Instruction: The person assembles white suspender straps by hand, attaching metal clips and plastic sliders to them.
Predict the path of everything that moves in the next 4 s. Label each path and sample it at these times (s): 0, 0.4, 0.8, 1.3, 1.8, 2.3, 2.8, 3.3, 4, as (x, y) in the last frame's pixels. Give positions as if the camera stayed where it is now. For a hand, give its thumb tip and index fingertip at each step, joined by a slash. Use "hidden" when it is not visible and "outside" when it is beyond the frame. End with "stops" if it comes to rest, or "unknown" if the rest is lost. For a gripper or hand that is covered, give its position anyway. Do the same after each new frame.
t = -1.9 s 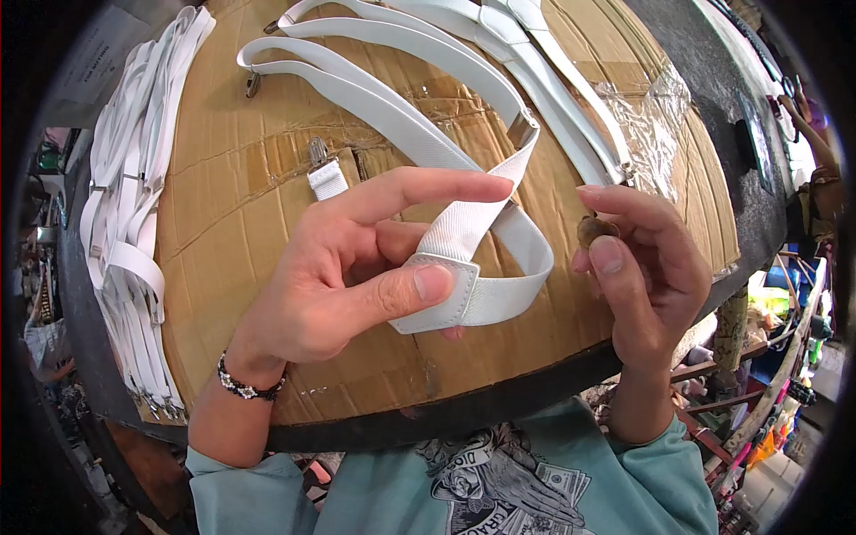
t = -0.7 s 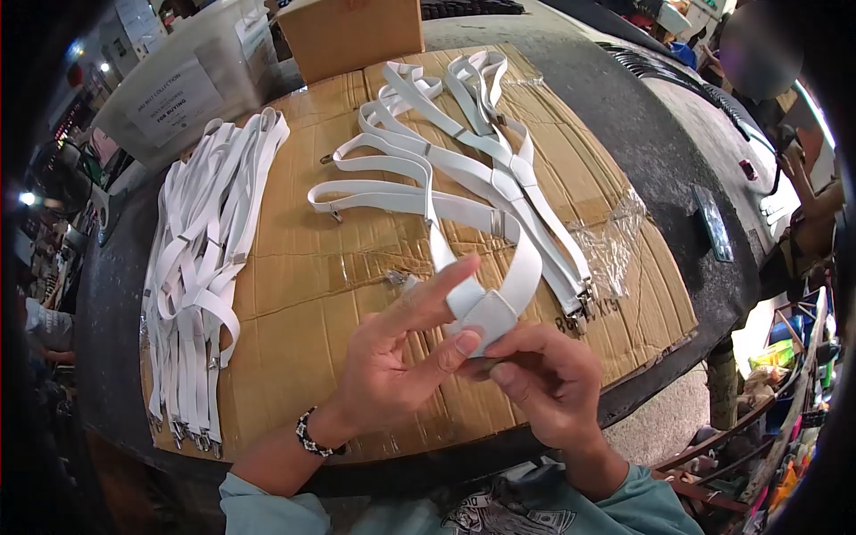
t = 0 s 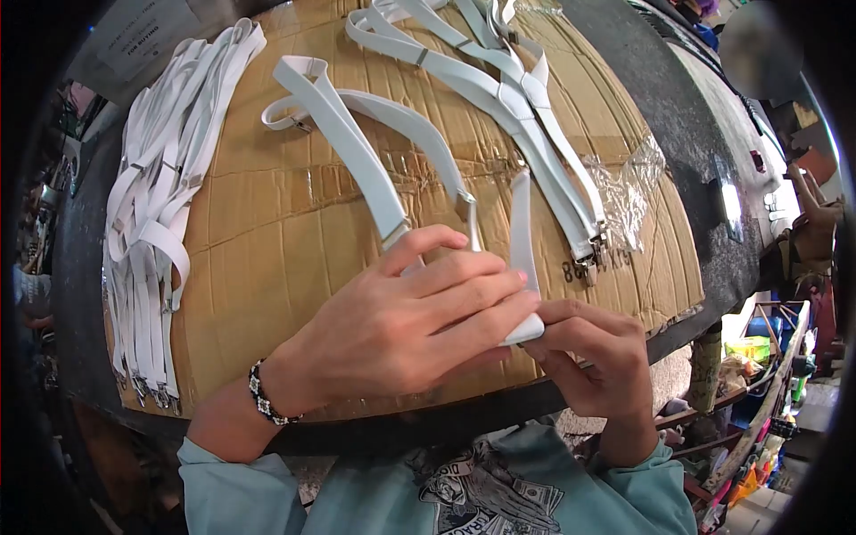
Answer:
white Y-back suspenders with metal clips: (522, 318) (516, 315) (510, 321) (497, 319) stops
small brown metal disc: hidden hidden hidden (506, 340) (499, 345) (523, 348) (519, 339) (518, 343) (500, 340)
left hand: (490, 348)/(520, 306) (484, 336)/(510, 306) (488, 343)/(497, 316) (480, 344)/(478, 323) (468, 350)/(481, 330) (476, 351)/(486, 331) stops
right hand: (541, 347)/(535, 340) (530, 348)/(524, 337) (524, 352)/(519, 343) (519, 349)/(516, 330) (515, 351)/(514, 334) (531, 347)/(535, 330) (526, 342)/(529, 322) (526, 344)/(528, 328) (515, 342)/(512, 329)

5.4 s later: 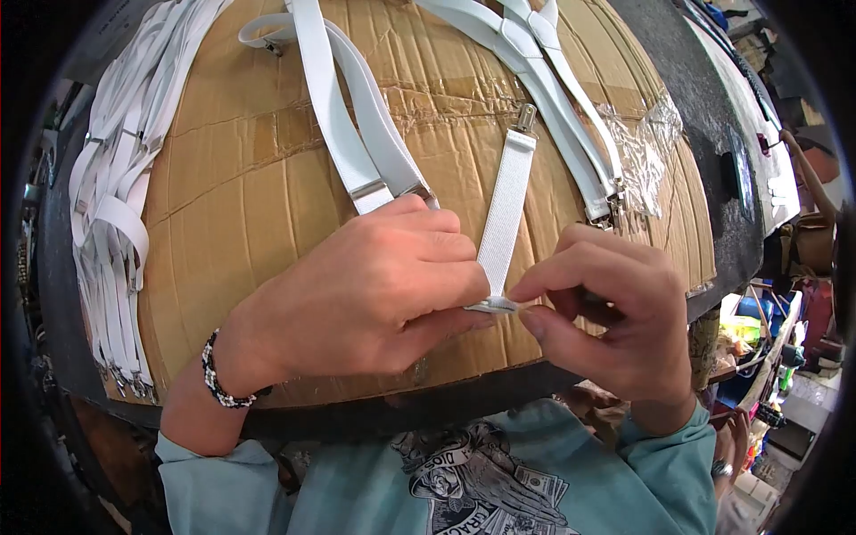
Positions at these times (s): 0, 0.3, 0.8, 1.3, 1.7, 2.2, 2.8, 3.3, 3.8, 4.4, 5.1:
white Y-back suspenders with metal clips: (495, 294) (491, 301) (493, 298) (491, 288) (498, 289) (496, 294) (500, 238) (508, 241) (506, 239) (508, 244) (501, 231)
left hand: (457, 325)/(472, 304) (460, 329)/(475, 308) (466, 327)/(471, 310) (466, 317)/(467, 305) (466, 321)/(468, 301) (471, 326)/(477, 301) (451, 260)/(475, 221) (435, 285)/(478, 226) (431, 281)/(471, 228) (459, 270)/(482, 237) (467, 248)/(482, 213)
right hand: (533, 316)/(531, 297) (524, 317)/(511, 305) (533, 314)/(530, 305) (541, 312)/(532, 301) (534, 299)/(530, 294) (528, 306)/(517, 288) (528, 291)/(530, 289) (516, 293)/(498, 281) (517, 277)/(503, 284) (523, 273)/(516, 288) (470, 379)/(479, 395)

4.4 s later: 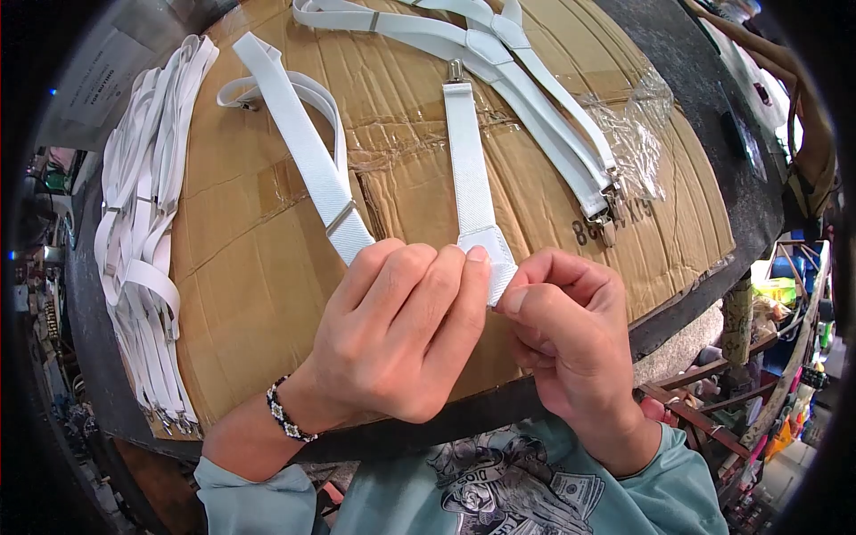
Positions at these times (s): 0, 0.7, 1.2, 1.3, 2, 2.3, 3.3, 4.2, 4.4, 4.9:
white Y-back suspenders with metal clips: (494, 261) (484, 250) (487, 258) (486, 259) (490, 251) (489, 244) (466, 230) (484, 244) stops
left hand: (453, 291)/(466, 259) (457, 270)/(459, 238) (457, 286)/(460, 246) (451, 291)/(456, 249) (446, 286)/(462, 247) (447, 272)/(460, 237) (442, 251)/(442, 217) (435, 297)/(452, 241) (438, 277)/(458, 236) (436, 283)/(463, 238)
right hand: (511, 287)/(507, 302) (470, 393)/(484, 407) (504, 313)/(486, 300) (504, 303)/(489, 293) (499, 286)/(501, 290) (503, 264)/(509, 281) (479, 358)/(489, 380) (486, 286)/(485, 281) (493, 280)/(492, 285) (502, 270)/(502, 277)

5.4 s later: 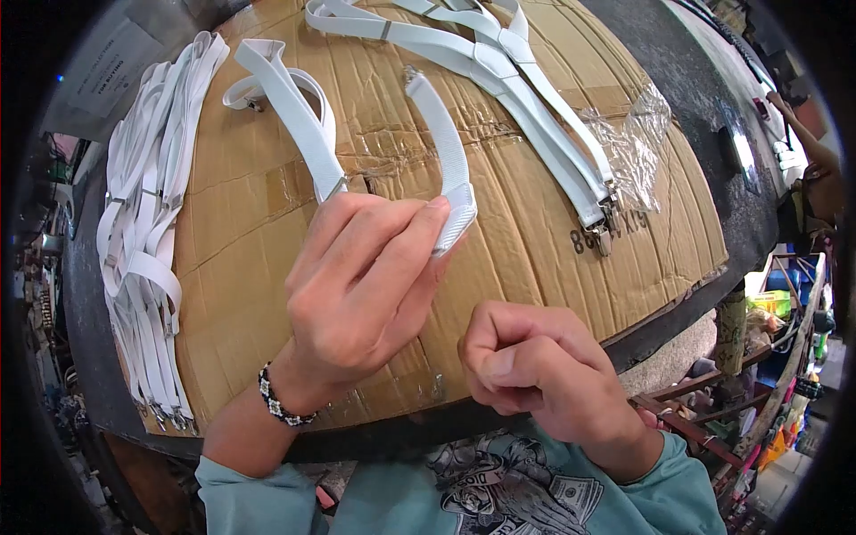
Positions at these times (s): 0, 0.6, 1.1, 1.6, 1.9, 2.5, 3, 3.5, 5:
white Y-back suspenders with metal clips: (457, 215) (464, 227) (478, 237) (478, 229) (472, 222) (467, 227) (478, 236) (474, 242) (469, 239)
left hand: (430, 236)/(439, 202) (436, 252)/(440, 214) (439, 273)/(453, 229) (429, 273)/(452, 227) (424, 266)/(448, 216) (434, 259)/(443, 216) (449, 270)/(455, 227) (431, 286)/(456, 242) (451, 257)/(449, 229)
right hand: (476, 360)/(491, 386) (472, 312)/(460, 303) (485, 269)/(483, 262) (495, 259)/(487, 273) (487, 260)/(482, 278) (494, 257)/(479, 255) (486, 260)/(490, 246) (492, 267)/(484, 273) (514, 257)/(500, 255)

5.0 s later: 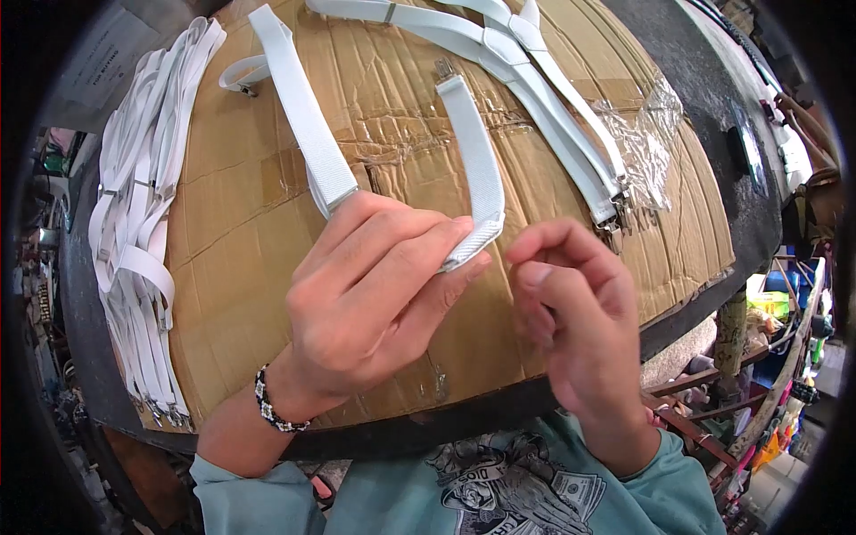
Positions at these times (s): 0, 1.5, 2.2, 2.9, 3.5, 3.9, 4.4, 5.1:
white Y-back suspenders with metal clips: (480, 235) (495, 278) (498, 283) (490, 285) (494, 288) (500, 288) stops
small brown metal disc: hidden (525, 291) (537, 308) (513, 305) (514, 308) (532, 310) (529, 315) (534, 302)
left hand: (459, 254)/(459, 224) (469, 312)/(482, 283) (473, 312)/(485, 285) (465, 313)/(481, 286) (467, 311)/(486, 290) (466, 314)/(482, 291) (471, 316)/(485, 291) (463, 315)/(483, 292)
right hand: (527, 256)/(511, 253) (536, 298)/(529, 280) (539, 307)/(530, 293) (515, 301)/(509, 287) (522, 307)/(518, 295) (529, 305)/(523, 295) (531, 309)/(522, 298) (537, 307)/(531, 292)

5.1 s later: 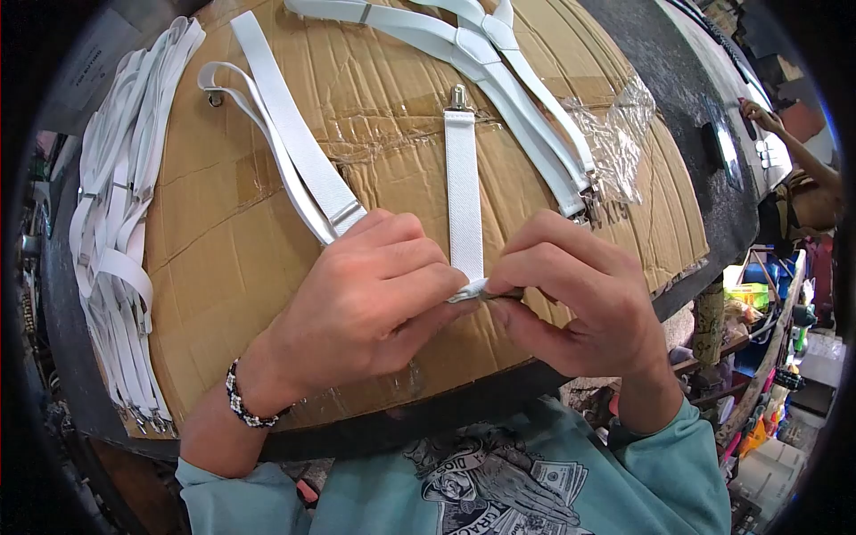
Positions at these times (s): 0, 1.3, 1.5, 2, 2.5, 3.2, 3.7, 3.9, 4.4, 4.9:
white Y-back suspenders with metal clips: (472, 284) (459, 295) (455, 296) (451, 297) (454, 299) (469, 282) (468, 271) (470, 259) (458, 247) (452, 244)
small brown metal disc: (503, 294) (522, 282) (542, 257) (542, 261) hidden hidden hidden hidden hidden hidden
left hand: (433, 309)/(452, 285) (420, 318)/(445, 288) (414, 320)/(440, 289) (415, 321)/(440, 291) (416, 320)/(455, 284) (416, 308)/(454, 252) (418, 306)/(454, 248) (417, 295)/(451, 232) (413, 283)/(439, 215) (412, 287)/(441, 215)
right hand: (506, 299)/(498, 284) (518, 294)/(532, 272) (536, 270)/(548, 244) (535, 268)/(527, 239) (550, 260)/(544, 260) (466, 324)/(456, 311) (469, 303)/(460, 313) (472, 293)/(461, 309) (456, 296)/(447, 307) (462, 284)/(458, 264)

